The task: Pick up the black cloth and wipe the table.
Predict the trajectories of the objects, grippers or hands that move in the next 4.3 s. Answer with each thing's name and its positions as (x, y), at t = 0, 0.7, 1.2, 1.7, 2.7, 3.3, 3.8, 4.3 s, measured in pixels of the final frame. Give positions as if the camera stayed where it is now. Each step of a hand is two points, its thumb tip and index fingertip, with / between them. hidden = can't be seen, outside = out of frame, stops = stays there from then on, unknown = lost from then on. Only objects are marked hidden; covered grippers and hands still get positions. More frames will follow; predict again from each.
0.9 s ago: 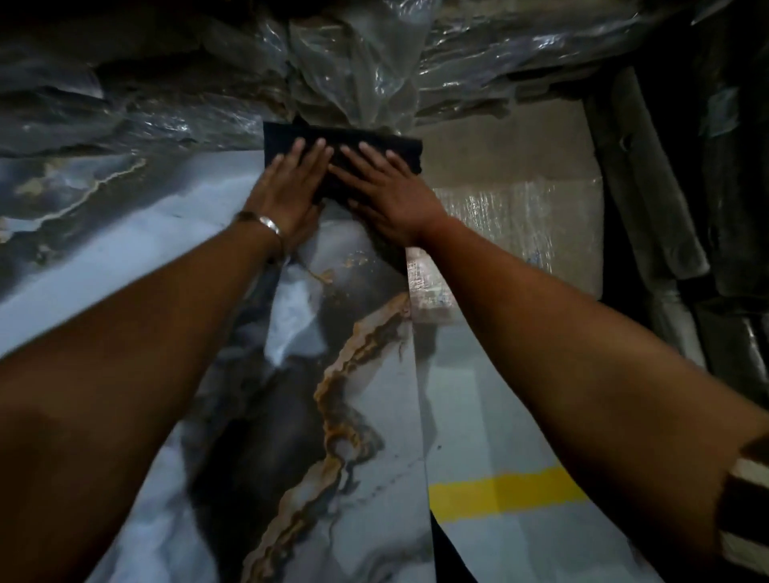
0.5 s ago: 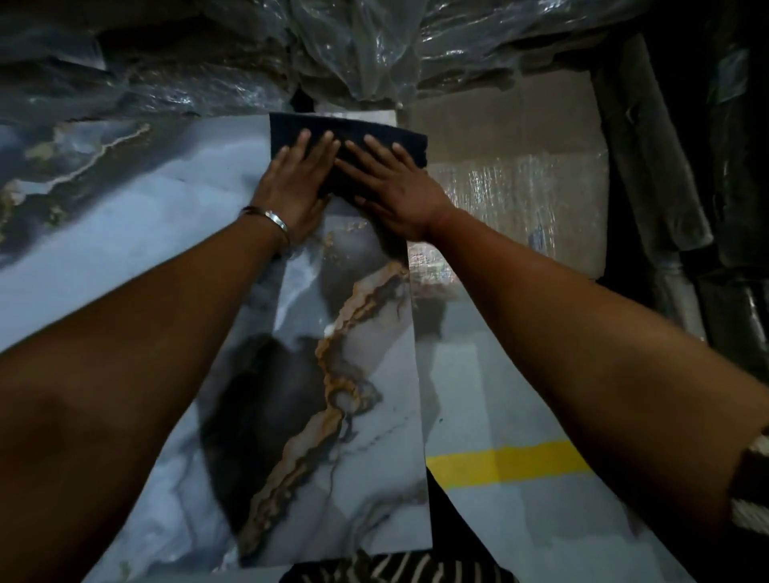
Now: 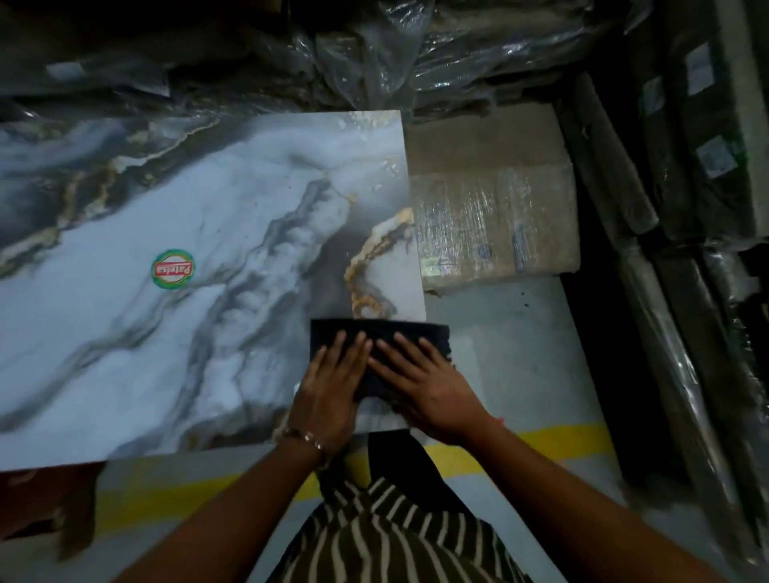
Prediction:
black cloth: (377, 353) (362, 334) (322, 139) (298, 152) (239, 359) (208, 140) (198, 178) (152, 456)
left hand: (352, 396)/(364, 348) (330, 377)/(345, 333) (298, 179)/(308, 139) (281, 187)/(285, 153) (204, 406)/(229, 358) (188, 174)/(198, 138) (176, 210)/(187, 177) (106, 508)/(138, 450)
right hand: (393, 393)/(377, 354) (385, 372)/(360, 337) (334, 170)/(319, 146) (310, 185)/(296, 159) (259, 400)/(231, 362) (215, 169)/(203, 146) (215, 215)/(197, 188) (167, 515)/(134, 467)

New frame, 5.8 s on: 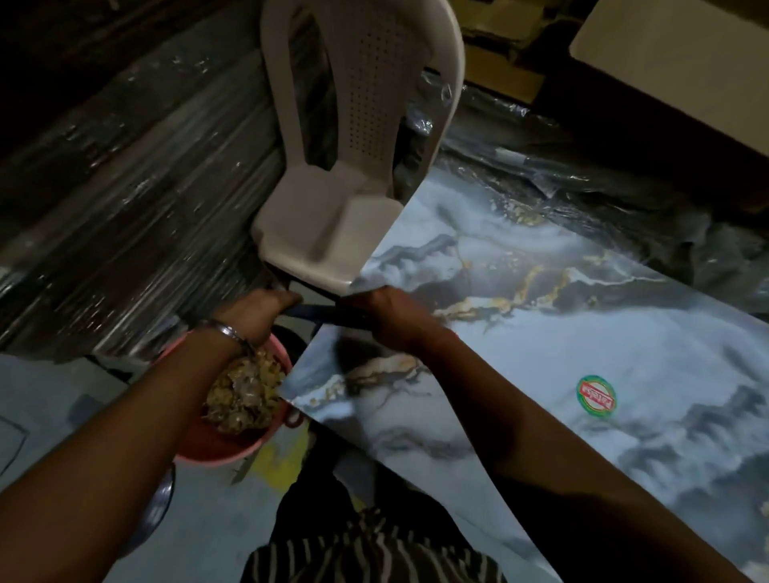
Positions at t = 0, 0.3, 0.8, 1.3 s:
black cloth: (327, 314) (308, 240) (324, 208) (323, 246)
left hand: (273, 320)/(300, 298) (277, 242)/(294, 231) (292, 209)/(309, 199) (295, 272)/(310, 234)
right hand: (372, 323)/(341, 308) (328, 243)/(320, 232) (337, 212)/(332, 205) (334, 270)/(341, 249)

